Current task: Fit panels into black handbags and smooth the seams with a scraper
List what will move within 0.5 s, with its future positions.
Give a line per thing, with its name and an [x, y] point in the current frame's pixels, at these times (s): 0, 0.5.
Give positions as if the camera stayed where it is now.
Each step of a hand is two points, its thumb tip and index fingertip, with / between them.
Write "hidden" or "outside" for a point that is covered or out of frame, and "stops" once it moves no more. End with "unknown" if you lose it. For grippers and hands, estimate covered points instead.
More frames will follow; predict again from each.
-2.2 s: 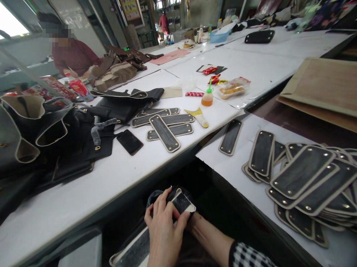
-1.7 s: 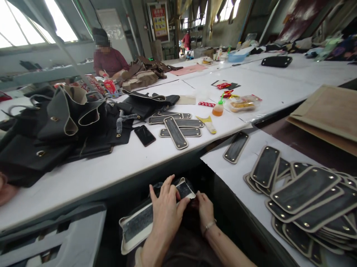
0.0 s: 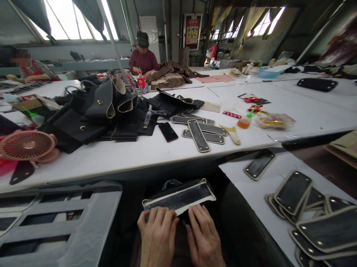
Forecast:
left hand: [173, 217]/[178, 218] [165, 218]/[167, 219]
right hand: [193, 228]/[189, 211] [183, 232]/[175, 216]

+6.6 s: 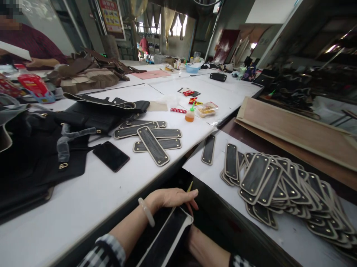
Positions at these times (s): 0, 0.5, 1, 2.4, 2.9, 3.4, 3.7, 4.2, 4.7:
yellow scraper: hidden hidden [203, 199] [201, 234] [199, 236] [197, 237] [197, 235] [195, 237] [191, 235]
left hand: [199, 191]/[198, 215] [199, 222]/[196, 220] [185, 229]/[195, 218] [189, 224]/[195, 196] [188, 225]/[195, 196] [187, 223]/[195, 195] [188, 222]/[195, 194] [186, 223]/[195, 192] [184, 220]/[196, 190]

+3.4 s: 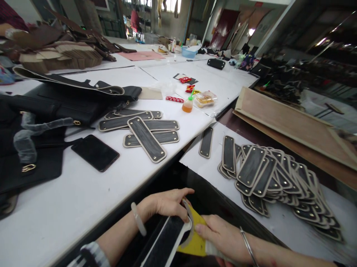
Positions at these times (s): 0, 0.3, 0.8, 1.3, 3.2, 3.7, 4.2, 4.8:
black handbag with white-edged base panel: [164, 246] [163, 247] [162, 248] [160, 252] outside [162, 265] outside outside
yellow scraper: [199, 239] [198, 238] [196, 240] [193, 239] hidden hidden hidden [187, 194]
left hand: [188, 227]/[194, 192] [190, 226]/[194, 191] [186, 226]/[194, 189] [185, 224]/[196, 188] [175, 217]/[184, 217] [175, 212]/[183, 217] [175, 212]/[180, 211] [171, 216]/[158, 191]
right hand: [197, 226]/[197, 237] [196, 224]/[197, 234] [191, 227]/[192, 239] [187, 223]/[188, 242] unknown

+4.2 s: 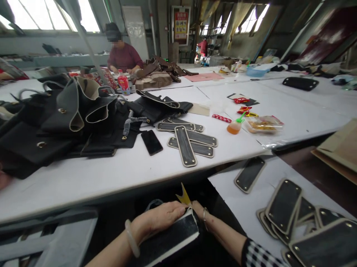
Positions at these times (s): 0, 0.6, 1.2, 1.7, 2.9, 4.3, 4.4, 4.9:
black handbag with white-edged base panel: [166, 241] [166, 243] [168, 241] [170, 242] [162, 247] [142, 259] [142, 258] [136, 259]
yellow scraper: hidden [204, 207] [201, 207] [202, 214] [206, 210] [134, 233] [130, 235] [120, 239]
left hand: [188, 208]/[193, 215] [184, 211]/[181, 188] [186, 210]/[190, 196] [188, 211]/[196, 205] [188, 215]/[192, 215] outside/[114, 240] outside/[106, 239] outside/[92, 250]

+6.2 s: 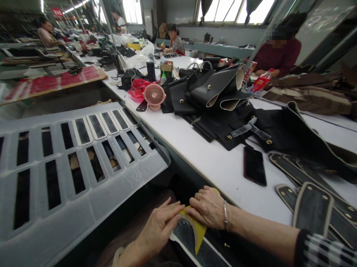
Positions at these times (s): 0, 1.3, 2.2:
yellow scraper: [197, 224] [196, 193] [190, 202]
left hand: [181, 216]/[188, 207] [182, 212]/[189, 208] [181, 217]/[192, 213]
right hand: [186, 209]/[195, 208] [193, 199]/[199, 204] [191, 217]/[187, 210]

